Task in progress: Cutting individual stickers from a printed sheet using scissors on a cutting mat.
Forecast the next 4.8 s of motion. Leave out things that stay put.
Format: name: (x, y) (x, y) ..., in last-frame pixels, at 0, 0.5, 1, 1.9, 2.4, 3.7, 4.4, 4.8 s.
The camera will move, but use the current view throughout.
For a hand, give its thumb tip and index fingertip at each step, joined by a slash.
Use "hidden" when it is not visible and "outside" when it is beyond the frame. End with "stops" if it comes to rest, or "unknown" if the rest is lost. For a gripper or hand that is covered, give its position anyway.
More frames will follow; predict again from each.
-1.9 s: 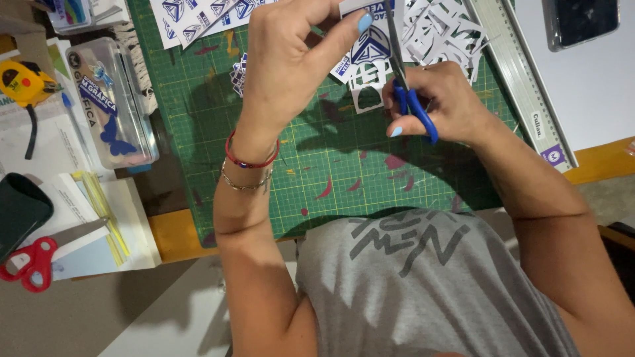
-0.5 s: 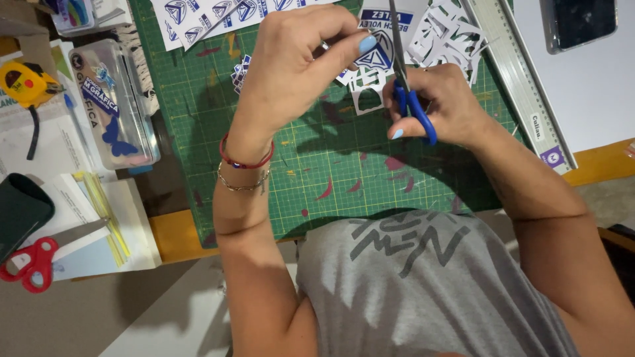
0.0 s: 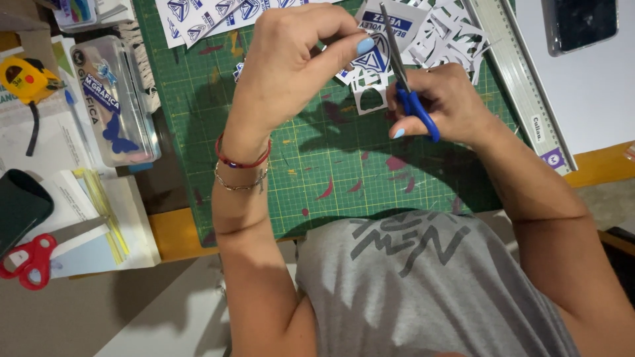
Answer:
blue-handled scissors: (404, 87) (403, 90) (408, 93) (418, 90) (410, 81) (433, 75) stops
Beach Voley Velez shield sticker: (381, 40) (377, 44) (388, 65) (404, 66) (395, 41) (443, 45) (452, 38) (454, 37)
left hand: (364, 34)/(350, 60) (361, 29)/(351, 49) (375, 47)/(368, 56) (392, 57)/(371, 72) (381, 18)/(381, 24) (404, 43)/(394, 71) (421, 47)/(407, 73) (423, 48)/(406, 75)
right hand: (393, 138)/(393, 112) (393, 139)/(392, 114) (398, 145)/(391, 110) (407, 145)/(390, 113) (406, 129)/(387, 98) (408, 111)/(405, 107) (403, 103)/(403, 101) (402, 98)/(404, 98)

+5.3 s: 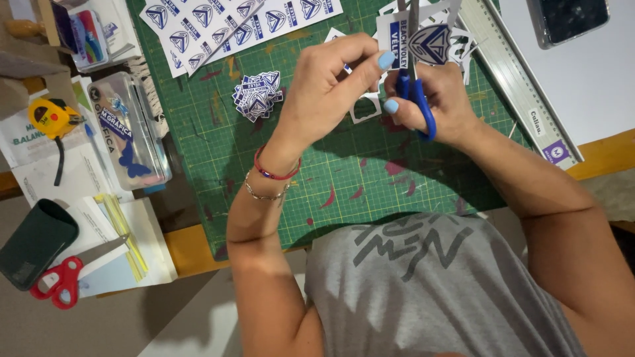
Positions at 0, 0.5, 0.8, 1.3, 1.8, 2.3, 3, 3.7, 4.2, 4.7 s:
blue-handled scissors: (410, 75) (405, 81) (403, 88) (402, 90) (399, 93) (398, 91) (395, 89) (395, 90) (388, 93) (389, 89)
Beach Voley Velez shield sticker: (420, 45) (388, 48) (382, 66) (376, 71) (366, 77) (365, 74) (349, 62) (348, 64) (342, 60) (343, 51)
left hand: (385, 57)/(376, 83) (358, 34)/(368, 40) (358, 44)/(359, 56) (355, 45)/(350, 64) (344, 49)/(340, 70) (344, 48)/(343, 68) (338, 35)/(338, 49) (342, 39)/(343, 48) (340, 35)/(336, 40) (339, 44)/(330, 65)
right hand: (385, 102)/(391, 102) (381, 108)/(387, 104) (380, 117)/(381, 107) (381, 120)/(383, 108) (381, 127)/(386, 115) (377, 121)/(386, 116) (377, 126)/(377, 110) (382, 130)/(381, 114) (380, 136)/(382, 123) (378, 130)/(382, 118)

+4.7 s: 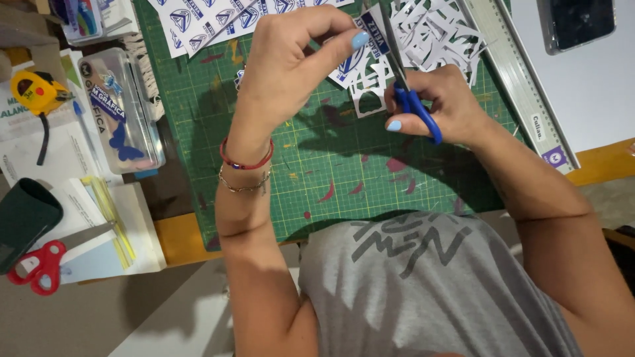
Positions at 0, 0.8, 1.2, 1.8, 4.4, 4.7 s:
blue-handled scissors: (402, 85) (402, 84) (412, 85) (411, 81) (436, 46) (409, 66)
Beach Voley Velez shield sticker: (363, 42) (362, 43) (389, 58) (389, 59) (247, 80) (247, 80)
left hand: (361, 34)/(348, 56) (360, 25)/(356, 44) (393, 44)/(385, 59) (392, 44)/(383, 63) unknown
right hand: (388, 127)/(391, 115) (386, 125)/(396, 115) (393, 127)/(387, 108) (391, 125)/(395, 109) (414, 69)/(404, 61) (398, 104)/(386, 83)

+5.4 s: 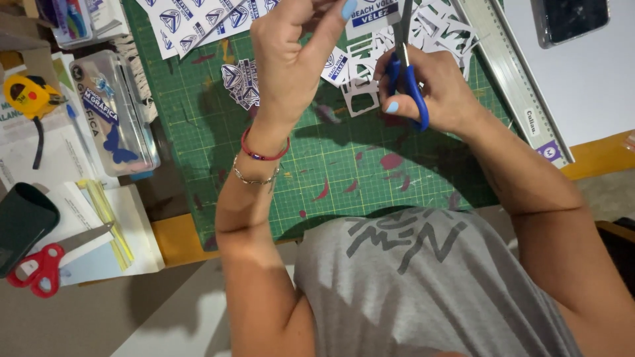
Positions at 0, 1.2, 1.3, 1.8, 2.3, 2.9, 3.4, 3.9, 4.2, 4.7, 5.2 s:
blue-handled scissors: (405, 65) (407, 74) (407, 75) (409, 76) (408, 75) (405, 75) (403, 78) (401, 82) (407, 79) (414, 80) (402, 82)
Beach Voley Velez shield sticker: (372, 12) (373, 12) (374, 13) (379, 15) (376, 15) (371, 16) (370, 20) (373, 34) (380, 27) (387, 24) (391, 17)
left hand: (340, 9)/outside (374, 32)/(375, 49) (374, 33)/(358, 60) (377, 35)/(372, 53) (377, 33)/(362, 66) (374, 37)/(377, 51) (369, 39)/(370, 62) (369, 51)/(363, 79) (378, 47)/(376, 74) (389, 49)/(389, 72) (356, 29)/(362, 33)
right hand: (387, 107)/(381, 81) (386, 125)/(383, 95) (388, 125)/(382, 95) (390, 127)/(382, 95) (386, 127)/(384, 97) (385, 124)/(388, 97) (388, 132)/(386, 102) (389, 137)/(383, 103) (394, 134)/(385, 103) (398, 128)/(390, 101) (385, 133)/(386, 111)

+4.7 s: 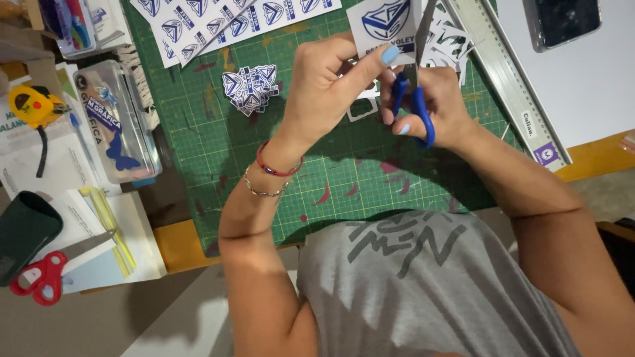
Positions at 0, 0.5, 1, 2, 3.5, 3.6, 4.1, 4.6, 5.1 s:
blue-handled scissors: (413, 84) (400, 86) (396, 89) (396, 89) (398, 88) (403, 87) (418, 84) stops
Beach Voley Velez shield sticker: (385, 30) (389, 23) (393, 36) (388, 34) (402, 44) stops
left hand: (388, 54)/(388, 76) (356, 35)/(361, 39) (359, 36)/(354, 59) (347, 36)/(357, 36) (361, 51)/(365, 65) (364, 52)/(365, 69) (403, 78)/(383, 108) (408, 76)/(394, 102) (409, 76)/(386, 106)
right hand: (398, 131)/(389, 105) (385, 136)/(385, 115) (385, 143)/(375, 107) (386, 140)/(386, 114) (388, 141)/(379, 109) (391, 142)/(379, 109) (413, 141)/(385, 114) (405, 139)/(381, 111) (398, 133)/(381, 109)

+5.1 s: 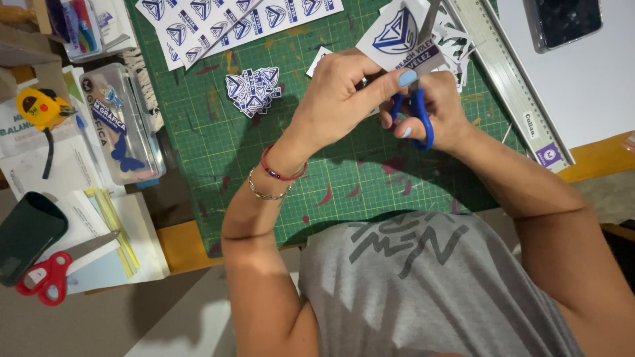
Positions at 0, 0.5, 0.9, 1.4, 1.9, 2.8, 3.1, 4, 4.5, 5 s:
blue-handled scissors: (415, 84) (410, 82) (408, 81) (407, 80) (405, 82) (414, 89) (414, 89) (404, 84) (397, 89) (396, 88)
Beach Voley Velez shield sticker: (401, 42) (393, 39) (387, 40) (381, 38) (376, 39) (398, 52) (394, 53) (365, 40) (358, 57) (355, 57)
left hand: (410, 77)/(388, 107) (396, 75)/(376, 105) (387, 76)/(359, 102) (378, 76)/(341, 97) (362, 50)/(324, 80) (388, 61)/(366, 93) (384, 60)/(346, 90) (357, 40)/(335, 67) (349, 47)/(327, 72) (346, 48)/(323, 74)
right hand: (400, 134)/(383, 111) (393, 133)/(393, 113) (391, 132)/(389, 105) (388, 130)/(392, 109) (384, 135)/(382, 109) (391, 129)/(387, 110) (391, 128)/(388, 112) (383, 133)/(385, 110) (387, 140)/(381, 114) (388, 140)/(383, 116)

